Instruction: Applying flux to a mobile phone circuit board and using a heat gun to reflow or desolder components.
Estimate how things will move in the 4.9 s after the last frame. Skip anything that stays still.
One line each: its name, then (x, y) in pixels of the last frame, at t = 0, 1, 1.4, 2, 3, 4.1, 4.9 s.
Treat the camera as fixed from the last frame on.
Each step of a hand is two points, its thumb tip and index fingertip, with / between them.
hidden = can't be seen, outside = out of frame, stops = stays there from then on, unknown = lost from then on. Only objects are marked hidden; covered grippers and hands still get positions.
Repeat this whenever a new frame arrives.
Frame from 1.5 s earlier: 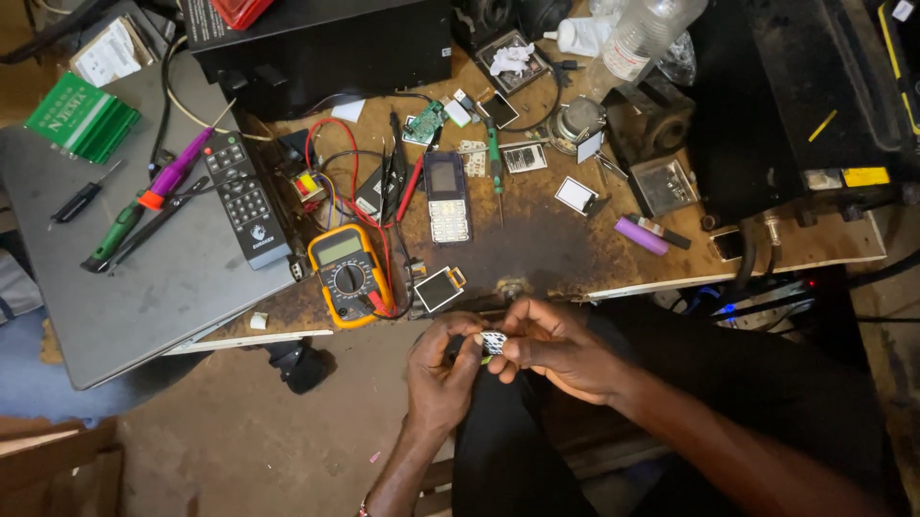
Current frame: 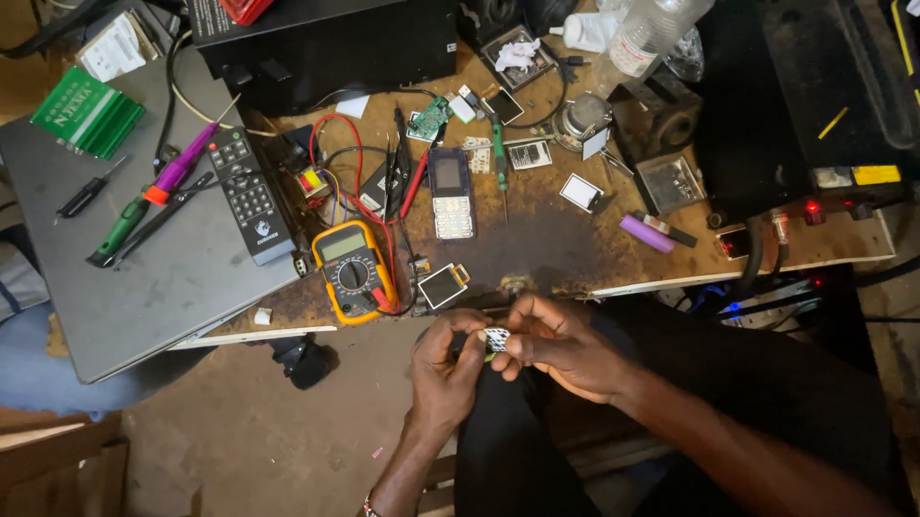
small phone circuit board: (496, 340) (496, 340) (496, 340) (496, 341) (497, 340) (513, 348) (524, 355)
lime green phone housing: (490, 355) (491, 356) (491, 356) (491, 356) (491, 356) (499, 360) (511, 359)
left hand: (479, 331)/(483, 328) (477, 334)/(484, 330) (479, 332)/(484, 330) (479, 333)/(483, 330) (478, 333)/(483, 328) (492, 341)/(493, 339) (498, 349)/(500, 350)
right hand: (510, 342)/(515, 336) (509, 343)/(514, 336) (509, 342)/(512, 334) (510, 342)/(512, 334) (511, 343)/(514, 333) (521, 326)/(504, 327) (516, 320)/(504, 324)

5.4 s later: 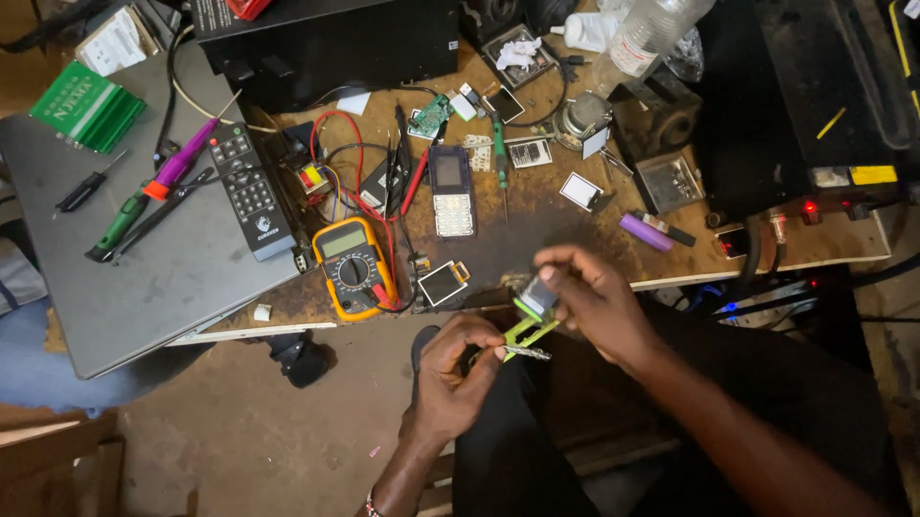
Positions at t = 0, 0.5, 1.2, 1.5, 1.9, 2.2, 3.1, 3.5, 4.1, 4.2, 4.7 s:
small phone circuit board: (526, 352) (530, 351) (503, 332) (496, 325) (502, 335) (508, 331) (497, 310) (521, 302) (533, 281) (534, 278) (533, 258)
lime green phone housing: (523, 336) (526, 336) (510, 344) (515, 336) (510, 316) (516, 291) (504, 260) (504, 254) (495, 244) stops
black and green phone battery: (536, 297) (443, 267) (415, 253) stops
left hand: (500, 345)/(502, 346) (504, 344)/(506, 348) (482, 332)/(481, 329) (473, 327)/(472, 322) (479, 339)/(479, 336) (481, 340)/(486, 332) (481, 329)/(476, 296) (499, 341)/(495, 305) (499, 335)/(504, 320) stops
right hand: (548, 275)/(536, 265) (511, 284)/(493, 244) (520, 319)/(502, 312) (520, 345)/(522, 334) (529, 328)/(516, 325) (539, 309)/(524, 312) (508, 318)/(504, 304) (530, 321)/(512, 284) (546, 297)/(525, 263) (526, 301)/(523, 260) (536, 276)/(526, 243)

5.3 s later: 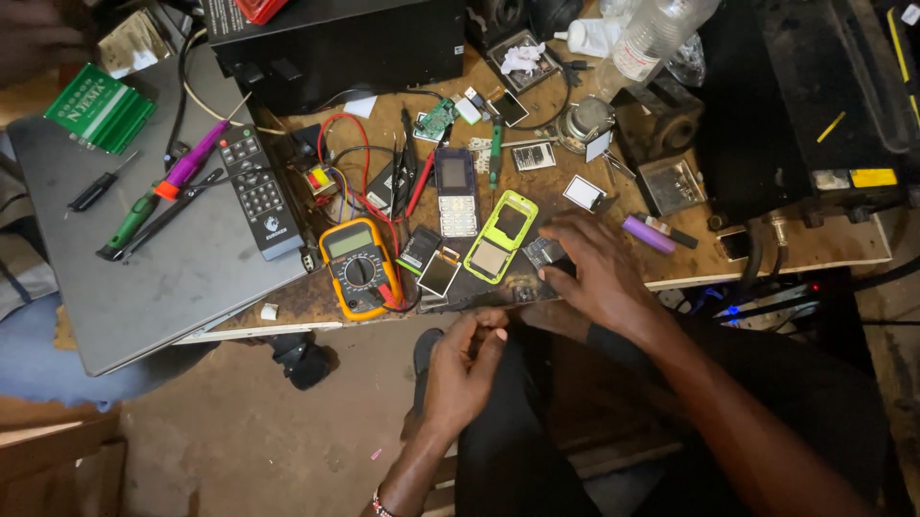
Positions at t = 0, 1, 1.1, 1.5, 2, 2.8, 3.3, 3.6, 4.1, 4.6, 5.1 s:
thin metal spatula: hidden hidden hidden (518, 102) (517, 93) (611, 282) (591, 417) (556, 354) (562, 353) (570, 351) (579, 350)
right hand: (546, 270)/(541, 233) (510, 161)/(512, 150) (516, 154)/(511, 144) (509, 157)/(511, 139) (518, 148)/(519, 132) (631, 312)/(625, 318) (595, 428)/(588, 405) (557, 351)/(556, 342) (511, 259)/(512, 263) (513, 269)/(520, 264) (559, 363)/(579, 348)

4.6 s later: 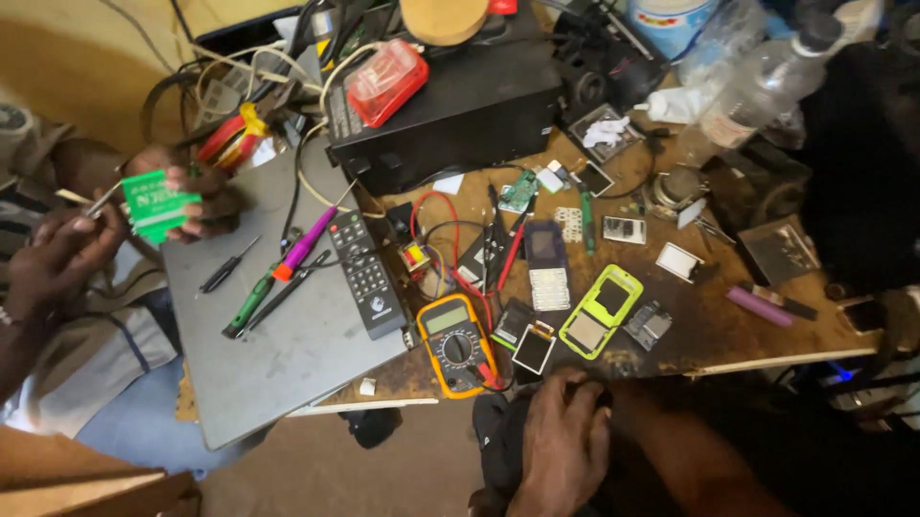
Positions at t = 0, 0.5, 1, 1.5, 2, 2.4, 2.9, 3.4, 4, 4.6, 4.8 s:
thin metal spatula: (665, 426) (678, 426) (693, 441) (759, 345) (740, 375) (722, 374) (715, 375) (717, 375) (737, 352) (761, 312) (767, 337)
small tub of yellow flux: hidden (650, 435) (679, 462) (623, 412) (612, 399) (608, 392) (610, 391) (611, 391) (612, 387) (669, 427) (671, 434)
left hand: (603, 412)/(600, 384) (621, 423)/(621, 395) (676, 494)/(662, 415) (630, 450)/(604, 382) (628, 435)/(585, 382) (627, 425)/(578, 380) (626, 429)/(580, 382) (629, 425)/(581, 381) (633, 424)/(583, 377) (678, 462)/(658, 398) (680, 472)/(661, 409)
right hand: (586, 327)/(592, 321) (658, 442)/(676, 423) outside/(684, 400) (762, 356)/(719, 369) (716, 391)/(676, 387) (723, 380)/(683, 375) (713, 378)/(677, 375) (713, 381)/(677, 381) (739, 348)/(707, 356) (753, 309)/(742, 300) (782, 340)/(755, 323)

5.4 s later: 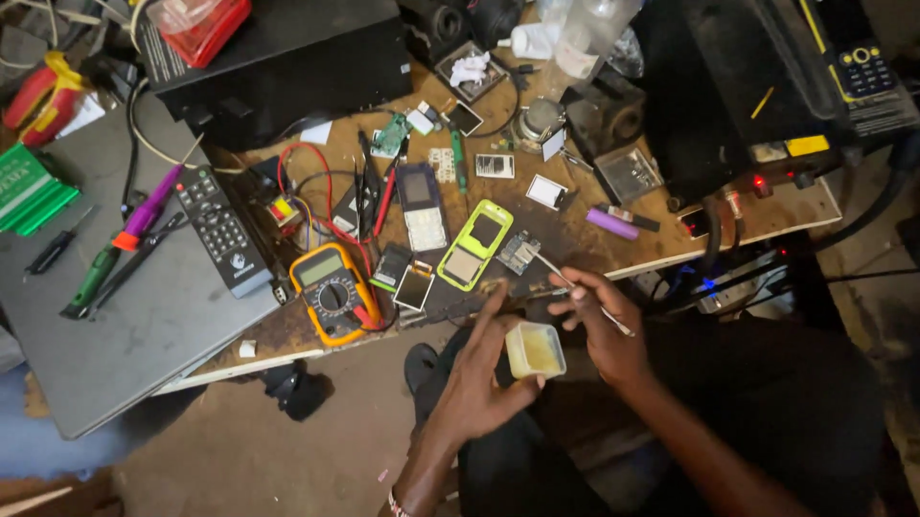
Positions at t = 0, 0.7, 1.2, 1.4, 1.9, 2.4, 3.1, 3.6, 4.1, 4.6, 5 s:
thin metal spatula: (579, 292) (587, 296) (589, 289) (584, 292) (582, 300) (571, 303) (573, 309) (571, 306) (565, 307) (559, 318) (560, 320)
right hand: (580, 289)/(564, 273) (582, 290)/(569, 279) (587, 289)/(578, 274) (579, 297)/(570, 279) (570, 301)/(560, 287) (564, 307)/(554, 285) (572, 319)/(561, 293) (571, 314)/(558, 290) (571, 325)/(558, 296) (556, 335)/(547, 306) (561, 336)/(544, 305)

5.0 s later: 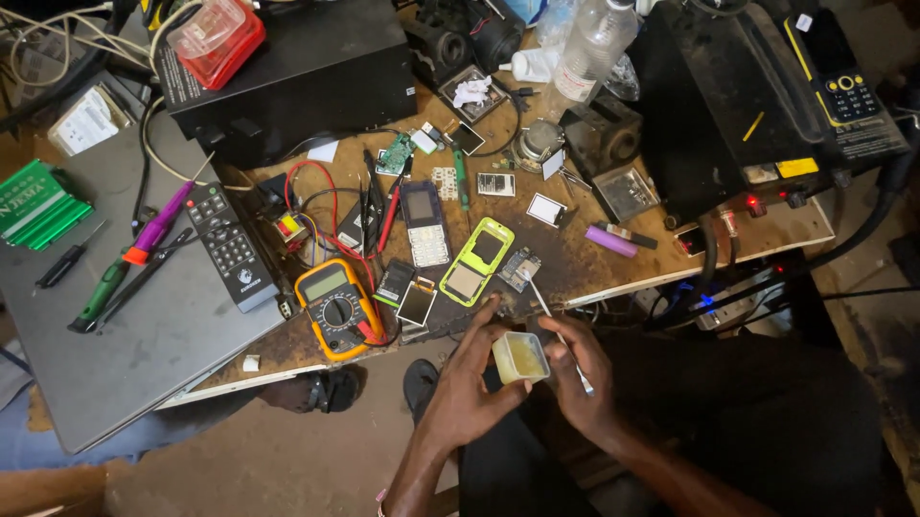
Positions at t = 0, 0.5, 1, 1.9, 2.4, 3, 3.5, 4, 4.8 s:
thin metal spatula: (561, 335) (563, 334) (568, 326) (560, 334) (609, 337) (591, 345) (596, 332) (584, 315) (582, 331)
small tub of yellow flux: (520, 358) (520, 357) (521, 358) (517, 358) (501, 338) stops
left hand: (526, 381)/(520, 326) (527, 378)/(520, 326) (531, 378)/(520, 330) (524, 381)/(518, 327) (504, 365)/(490, 313) stops
right hand: (562, 351)/(545, 321) (566, 350)/(550, 320) (567, 337)/(561, 305) (557, 350)/(546, 320) (607, 333)/(584, 333) (590, 344)/(567, 336) (605, 328)/(576, 326) (580, 321)/(576, 303) (576, 331)/(567, 320)

